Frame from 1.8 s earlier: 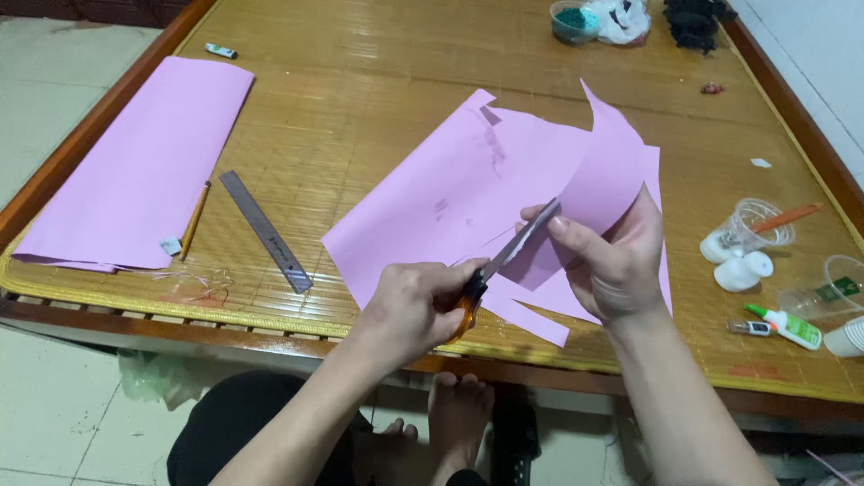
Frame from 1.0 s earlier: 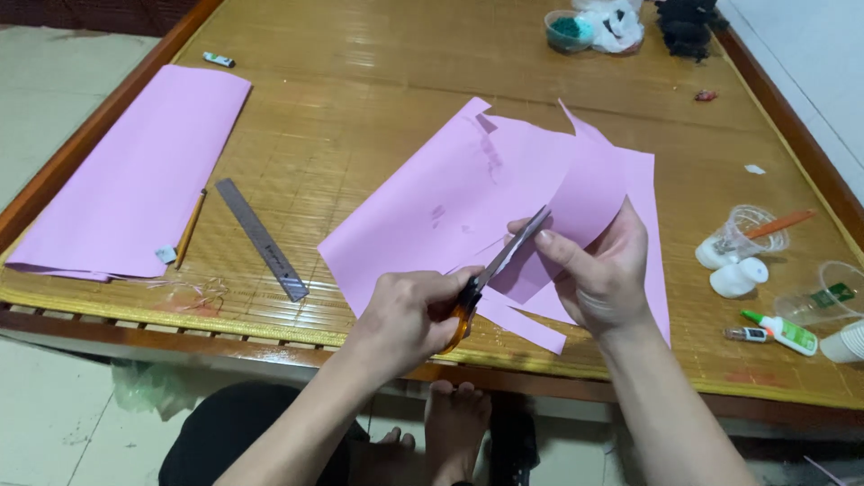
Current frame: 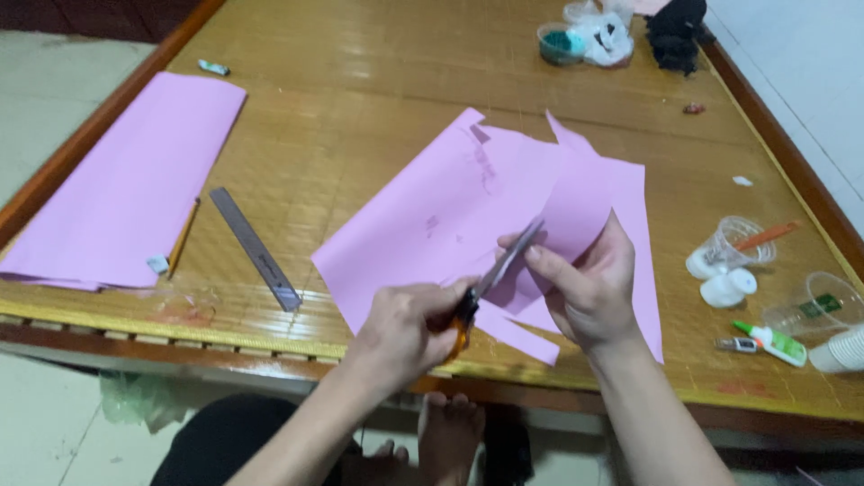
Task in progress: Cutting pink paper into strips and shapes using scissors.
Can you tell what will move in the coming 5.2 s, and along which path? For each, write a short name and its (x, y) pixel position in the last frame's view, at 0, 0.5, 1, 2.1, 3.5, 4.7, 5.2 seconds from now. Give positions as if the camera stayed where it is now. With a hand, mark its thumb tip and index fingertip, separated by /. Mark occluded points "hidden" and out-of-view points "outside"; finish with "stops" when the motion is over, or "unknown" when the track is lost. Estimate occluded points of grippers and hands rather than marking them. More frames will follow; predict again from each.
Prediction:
wide pink paper strip: (572, 208) (572, 208) (593, 198) (586, 203) stops
right hand: (525, 252)/(554, 210) (527, 254)/(550, 201) (549, 247)/(567, 187) (541, 248)/(562, 187) (529, 254)/(550, 199) (534, 251)/(551, 209) (529, 256)/(546, 205)

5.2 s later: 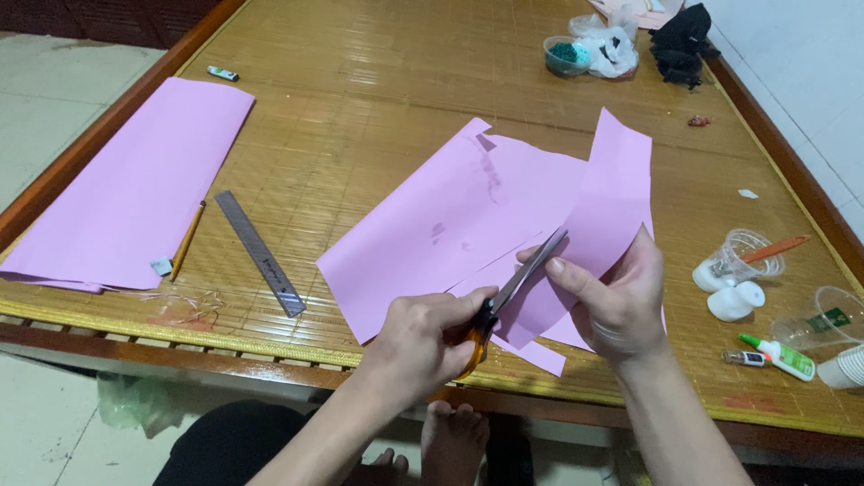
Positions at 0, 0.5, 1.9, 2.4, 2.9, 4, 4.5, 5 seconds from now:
orange-handled scissors: (495, 305) (495, 303) (502, 303) (503, 300) (502, 298) (503, 263) (504, 275) (497, 276)
wide pink paper strip: (605, 217) (602, 222) (611, 216) (612, 218) (609, 214) (617, 162) (610, 180) (599, 187)
left hand: (473, 333)/(498, 289) (467, 334)/(496, 286) (477, 332)/(505, 284) (486, 330)/(508, 284) (482, 326)/(505, 277) (498, 288)/(508, 249) (484, 297)/(510, 256) (477, 300)/(502, 252)
right hand: (547, 269)/(564, 218) (545, 270)/(558, 226) (558, 259)/(584, 213) (554, 261)/(579, 212) (551, 259)/(571, 221) (556, 210)/(602, 127) (554, 234)/(595, 155) (549, 228)/(593, 153)

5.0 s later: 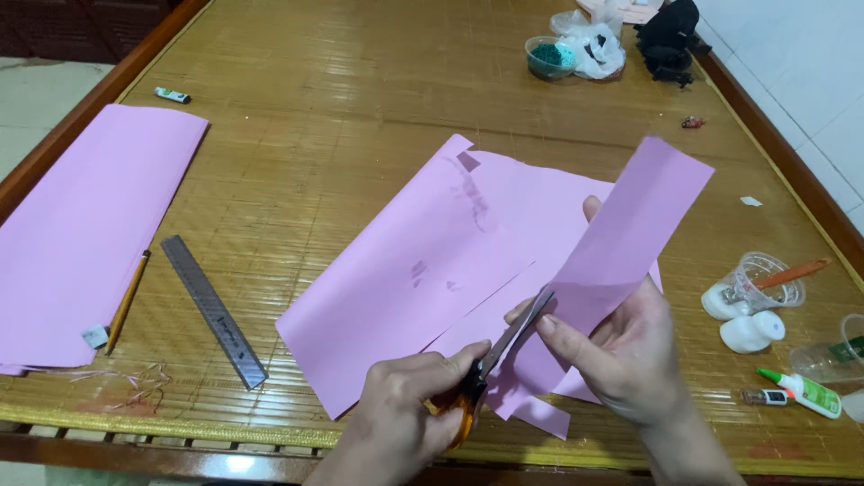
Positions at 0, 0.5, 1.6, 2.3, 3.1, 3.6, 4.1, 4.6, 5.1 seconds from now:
wide pink paper strip: (607, 265) (598, 264) (591, 268) (586, 267) (587, 267) (583, 266) (593, 276) stops
right hand: (546, 322)/(596, 214) (534, 326)/(585, 223) (531, 328)/(557, 274) (538, 319)/(563, 256) (533, 321)/(563, 258) (532, 319)/(556, 265) (550, 315)/(582, 229) (544, 316)/(584, 225) (542, 317)/(582, 219)

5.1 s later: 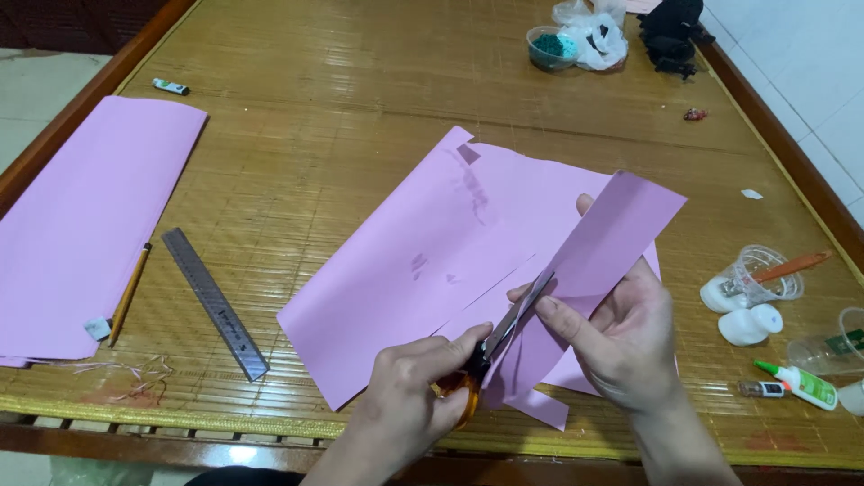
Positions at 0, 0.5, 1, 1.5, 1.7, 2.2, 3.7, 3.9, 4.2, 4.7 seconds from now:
orange-handled scissors: (489, 347) (487, 343) (486, 343) (493, 334) (478, 316) (498, 273) (493, 302) (488, 299) (485, 296) (474, 289)
wide pink paper strip: (589, 270) (586, 272) (583, 272) (572, 251) (545, 238) (586, 178) (576, 224) (569, 227) (550, 229) (525, 233)
left hand: (469, 379)/(489, 326) (464, 378)/(487, 323) (462, 373)/(491, 319) (486, 360)/(499, 313) (467, 343)/(483, 295) (475, 309)/(498, 253) (477, 335)/(494, 278) (475, 333)/(496, 276) (482, 328)/(497, 284) (479, 322)/(487, 282)
right hand: (541, 305)/(582, 208) (535, 308)/(577, 210) (534, 307)/(567, 232) (546, 296)/(565, 237) (558, 278)/(583, 179) (564, 259)/(570, 213) (538, 251)/(549, 207) (529, 255)/(541, 207) (519, 245)/(526, 220) (502, 241)/(519, 213)

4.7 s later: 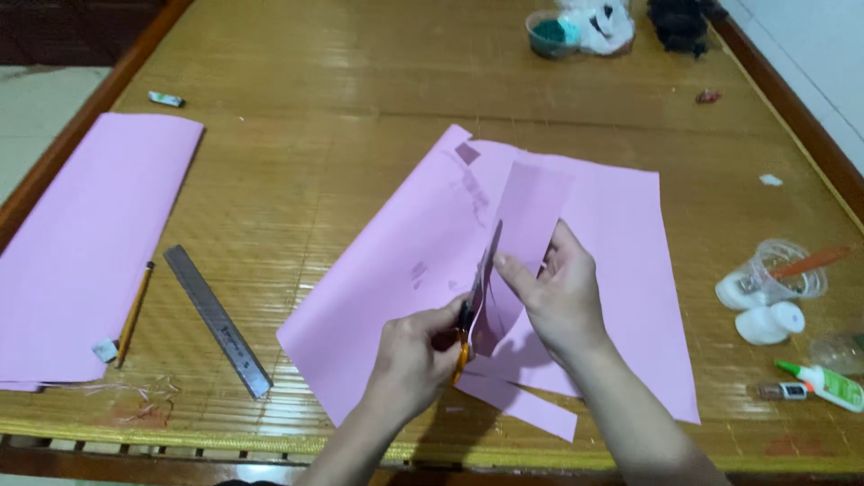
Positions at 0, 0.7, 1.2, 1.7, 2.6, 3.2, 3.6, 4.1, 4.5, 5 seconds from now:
right hand: (495, 257)/(513, 226) (495, 258)/(508, 226) (493, 262)/(504, 228) (490, 266)/(501, 233) (512, 248)/(531, 212) (509, 253)/(527, 210) (507, 252)/(527, 202) (501, 258)/(523, 202) (501, 259)/(521, 202) (495, 262)/(516, 206)

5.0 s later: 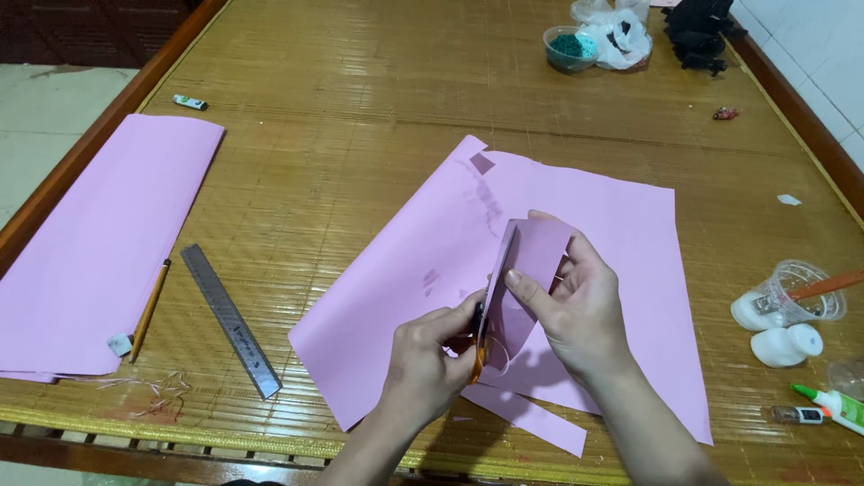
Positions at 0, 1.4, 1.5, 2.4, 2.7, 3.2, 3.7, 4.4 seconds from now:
orange-handled scissors: (482, 312) (462, 291) (439, 283) (469, 311) (432, 290) (470, 309) (374, 263) (464, 309)
wide pink paper strip: (527, 274) (528, 278) (540, 278) (578, 276) (572, 265) (503, 340) (558, 303) (564, 279)
left hand: (481, 343)/(491, 293) (487, 327)/(467, 277) (468, 307)/(447, 267) (509, 354)/(492, 307) (467, 310)/(447, 286) (482, 355)/(478, 312) (424, 285)/(402, 260) (501, 346)/(485, 321)
right hand: (509, 274)/(532, 219) (514, 271)/(534, 230) (541, 258)/(561, 218) (634, 221)/(642, 202) (676, 216)/(709, 202) (481, 382)/(487, 324) (539, 289)/(546, 298) (643, 221)/(658, 212)

